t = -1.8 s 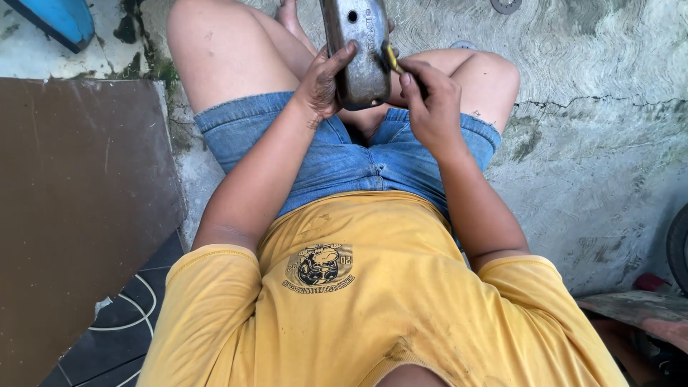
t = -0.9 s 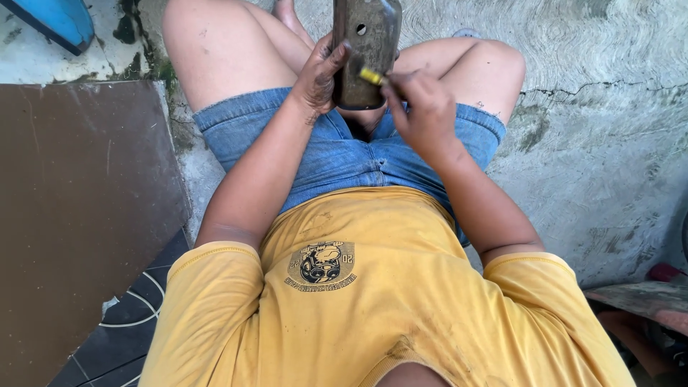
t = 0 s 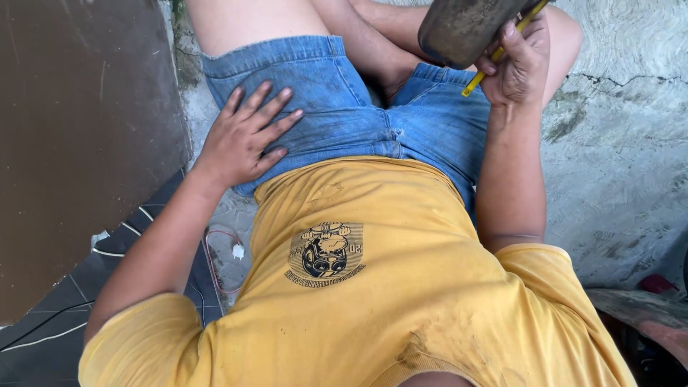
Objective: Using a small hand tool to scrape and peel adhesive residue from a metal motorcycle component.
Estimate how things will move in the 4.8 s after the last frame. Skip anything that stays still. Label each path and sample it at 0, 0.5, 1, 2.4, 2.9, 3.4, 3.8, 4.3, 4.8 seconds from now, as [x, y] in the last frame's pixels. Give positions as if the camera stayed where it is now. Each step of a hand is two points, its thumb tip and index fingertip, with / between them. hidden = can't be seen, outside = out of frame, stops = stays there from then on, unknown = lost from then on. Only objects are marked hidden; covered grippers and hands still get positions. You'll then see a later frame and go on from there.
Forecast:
metal motorcycle cover with holes: [468, 22] [451, 22] [454, 16] [517, 151] [500, 103] [454, 44] [432, 35] [424, 29] [423, 20]
small yellow wire brush: [503, 47] [489, 45] [511, 38] hidden hidden hidden [482, 44] [481, 40] [456, 68]
left hand: [290, 151]/[299, 112] [239, 110]/[219, 84] [423, 32]/outside [488, 164]/[490, 164] [474, 118]/[474, 119] [445, 9]/[453, 6] [409, 11]/outside [414, 22]/outside [409, 17]/outside
right hand: [509, 30]/[513, 11] [497, 24]/[506, 2] [484, 47]/[513, 4] outside unknown

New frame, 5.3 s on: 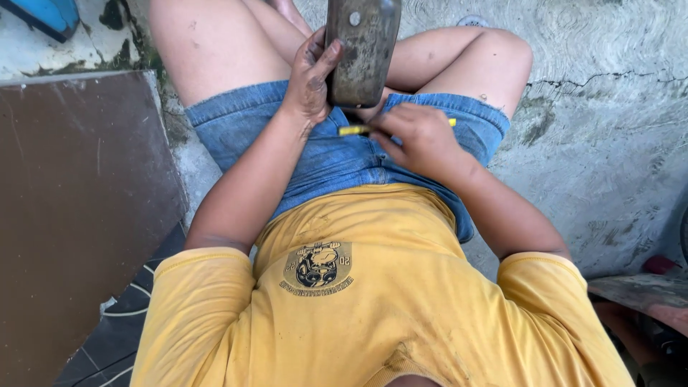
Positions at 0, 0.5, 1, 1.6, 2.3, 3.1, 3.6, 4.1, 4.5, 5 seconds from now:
metal motorcycle cover with holes: [361, 46] [393, 1] [319, 1] [325, 78] [340, 75] [348, 55] [362, 43] [330, 22] [333, 13] [348, 20]
small yellow wire brush: [375, 129] [483, 93] [515, 117] [464, 113] [457, 117] [450, 109] [463, 79] [487, 66] [434, 109] [438, 99]
left hand: [340, 47]/[345, 25] [365, 62]/outside [267, 100]/outside [313, 168]/outside [355, 195]/outside [366, 160]/outside [373, 149]/outside [375, 116]/outside [336, 131]/outside [338, 121]/outside
right hand: [377, 135]/[375, 126] [447, 94]/[459, 23] [536, 136]/[532, 49] [474, 125]/[467, 118] [467, 121]/[460, 122] [462, 125]/[441, 118] [468, 101]/[449, 101] [484, 95]/[475, 107] [464, 109]/[444, 113] [457, 95]/[449, 94]

